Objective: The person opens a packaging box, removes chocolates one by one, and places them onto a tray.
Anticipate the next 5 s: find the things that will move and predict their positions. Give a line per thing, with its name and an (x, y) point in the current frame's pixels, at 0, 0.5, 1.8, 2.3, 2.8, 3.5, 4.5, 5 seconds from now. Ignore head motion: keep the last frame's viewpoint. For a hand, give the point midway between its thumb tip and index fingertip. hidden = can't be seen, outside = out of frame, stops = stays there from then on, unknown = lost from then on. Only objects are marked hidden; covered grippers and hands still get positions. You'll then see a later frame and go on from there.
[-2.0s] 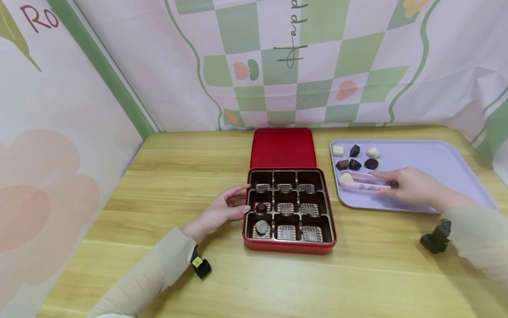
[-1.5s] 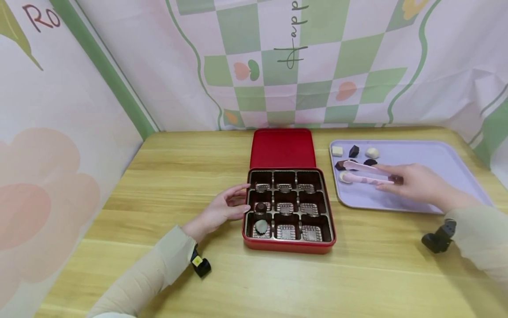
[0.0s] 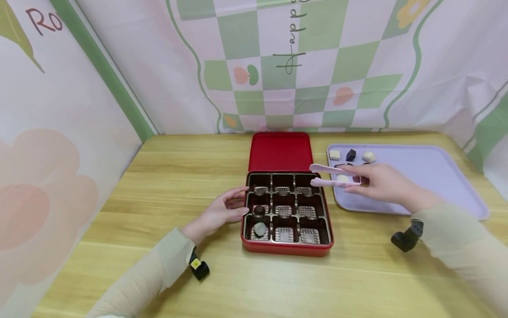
pink plastic tongs: (339, 177) (325, 180) (288, 184) (278, 194) (273, 198) (267, 201) (269, 203) (274, 199)
right hand: (353, 181) (341, 183) (305, 184) (296, 191) (288, 195) (284, 198) (283, 199) (289, 197)

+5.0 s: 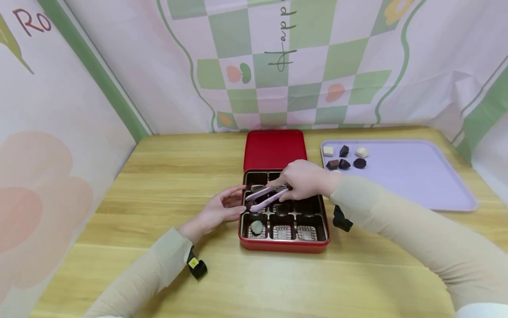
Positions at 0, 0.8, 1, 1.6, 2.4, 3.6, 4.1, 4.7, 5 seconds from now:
pink plastic tongs: (268, 196) (276, 186) (280, 189) (307, 197) (340, 194) (374, 176) (379, 174) (376, 176) (375, 177)
round brown chocolate: (251, 204) (254, 193) (258, 194) (282, 199) (314, 195) (348, 171) (354, 172) (352, 175) (347, 176)
right hand: (283, 194) (292, 185) (297, 187) (322, 196) (352, 197) (389, 180) (396, 178) (391, 178) (390, 178)

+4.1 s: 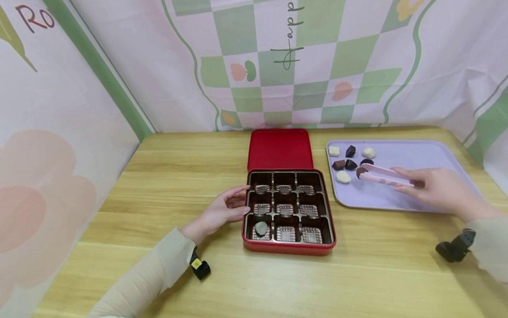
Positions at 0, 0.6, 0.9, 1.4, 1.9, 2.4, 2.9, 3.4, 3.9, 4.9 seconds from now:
pink plastic tongs: (387, 176) (384, 177) (383, 178) (382, 180) (389, 177) (392, 177) (381, 175) (362, 176) (329, 183) (285, 206)
right hand: (404, 180) (399, 179) (398, 180) (398, 181) (405, 181) (408, 182) (396, 181) (376, 181) (343, 185) (303, 201)

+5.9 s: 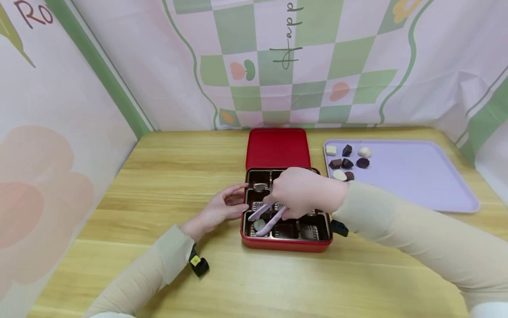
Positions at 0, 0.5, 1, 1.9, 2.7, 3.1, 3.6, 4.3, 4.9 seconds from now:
pink plastic tongs: (268, 217) (264, 222) (264, 222) (268, 218) (286, 205) (300, 204) (320, 201) (354, 190) (382, 174)
round white chocolate: (259, 225) (256, 230) (255, 231) (253, 229) (266, 212) (278, 210) (297, 206) (329, 192) (358, 174)
right hand: (285, 210) (284, 213) (282, 217) (285, 213) (303, 202) (315, 202) (334, 201) (367, 193) (399, 178)

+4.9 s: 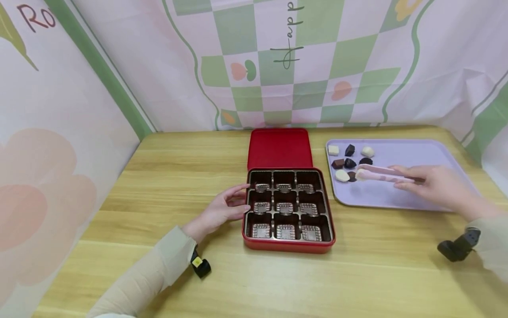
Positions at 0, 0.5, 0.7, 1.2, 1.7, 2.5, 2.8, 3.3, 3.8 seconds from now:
pink plastic tongs: (386, 174) (394, 172) (395, 174) (394, 173) (397, 167) (380, 195) (375, 209) (368, 223) (368, 224)
right hand: (402, 178) (410, 175) (409, 176) (410, 174) (416, 170) (399, 199) (391, 211) (383, 224) (382, 226)

